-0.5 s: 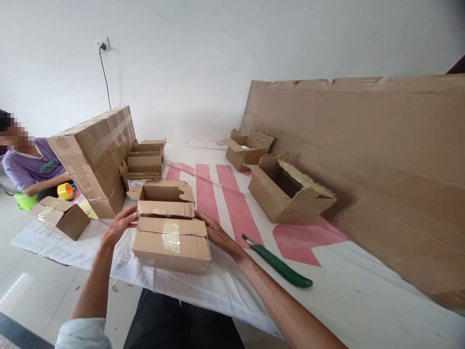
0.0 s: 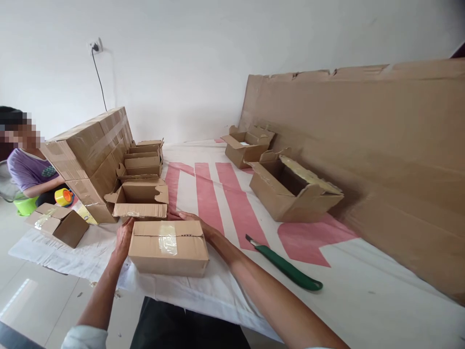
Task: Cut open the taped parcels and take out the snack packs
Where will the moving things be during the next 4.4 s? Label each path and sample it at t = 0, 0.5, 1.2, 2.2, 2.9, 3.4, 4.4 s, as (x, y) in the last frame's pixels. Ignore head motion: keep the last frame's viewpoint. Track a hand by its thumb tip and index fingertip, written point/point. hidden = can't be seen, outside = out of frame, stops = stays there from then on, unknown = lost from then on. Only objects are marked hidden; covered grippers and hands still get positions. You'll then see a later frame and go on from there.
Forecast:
taped cardboard parcel with notched flaps: (169, 246) (169, 246) (169, 246) (169, 246) (169, 246) (177, 253) (177, 257)
open empty cardboard box: (140, 201) (144, 187) (147, 173) (150, 166) (149, 173) stops
green utility knife: (285, 265) (285, 265) (285, 265) (285, 265) (285, 265) (285, 265) (194, 244)

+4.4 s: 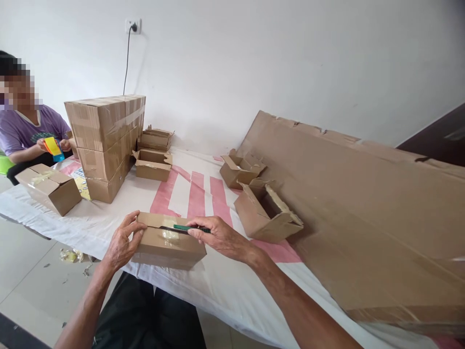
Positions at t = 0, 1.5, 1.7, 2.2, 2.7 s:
taped cardboard parcel with notched flaps: (167, 240) (171, 240) (173, 241) stops
green utility knife: (193, 229) (180, 223) (183, 223) (188, 221) (218, 226)
left hand: (141, 230)/(147, 229) (149, 236)/(152, 231) (147, 236)/(151, 232) (157, 245)/(155, 232) (154, 245)/(155, 233)
right hand: (189, 230)/(185, 235) (175, 222)/(192, 234) (179, 222)/(191, 233) (188, 221)/(198, 231) (218, 223)/(223, 229)

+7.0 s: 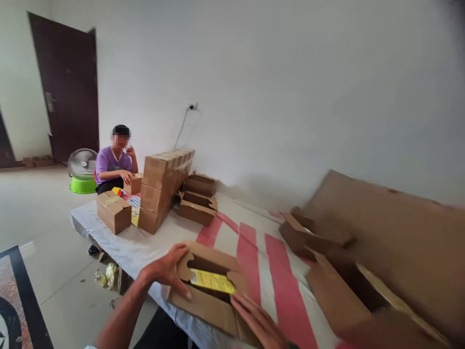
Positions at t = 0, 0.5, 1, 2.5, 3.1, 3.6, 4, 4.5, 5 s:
taped cardboard parcel with notched flaps: (209, 291) (215, 278) (217, 279) (213, 284) (221, 278) stops
yellow snack pack: (213, 282) (213, 282) (213, 278) (220, 274) (211, 246) (205, 224) (209, 212) (210, 197) (205, 204)
left hand: (189, 305)/(189, 246) (201, 302)/(194, 242) (202, 278)/(204, 263) (201, 288)/(186, 253) (201, 253)/(196, 237) (197, 227)/(191, 215) (201, 215)/(195, 212) (204, 212)/(199, 199) (200, 218)/(197, 207)

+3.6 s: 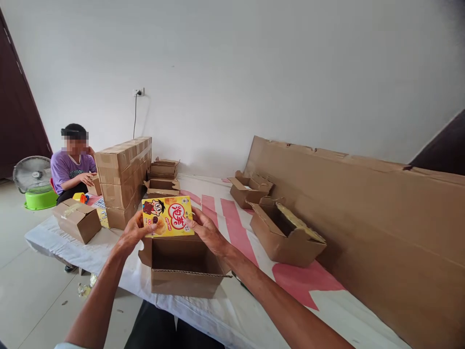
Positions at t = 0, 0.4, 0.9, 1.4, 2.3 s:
yellow snack pack: (168, 216) (170, 204) (169, 189) (169, 195) (171, 191)
left hand: (158, 223)/(155, 211) (160, 210)/(158, 207) (164, 206)/(161, 192) (165, 210)/(162, 200) (167, 207)/(162, 194)
right hand: (184, 220)/(179, 206) (188, 194)/(185, 184) (178, 197)/(177, 183) (174, 203)/(173, 192) (176, 203)/(176, 191)

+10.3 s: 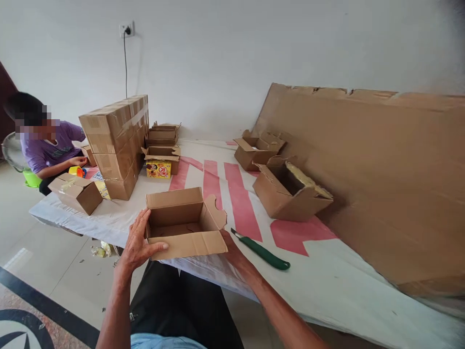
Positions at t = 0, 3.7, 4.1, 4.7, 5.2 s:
taped cardboard parcel with notched flaps: (182, 225) (188, 205) (173, 196) (158, 182) (158, 178)
left hand: (167, 244)/(151, 210) (147, 222)/(145, 205) (149, 204)/(146, 187) (136, 195)/(134, 178) (139, 205)/(138, 198)
right hand: (203, 235)/(200, 231) (194, 221)/(201, 203) (181, 210)/(187, 196) (166, 197)/(171, 183) (163, 192)/(170, 182)

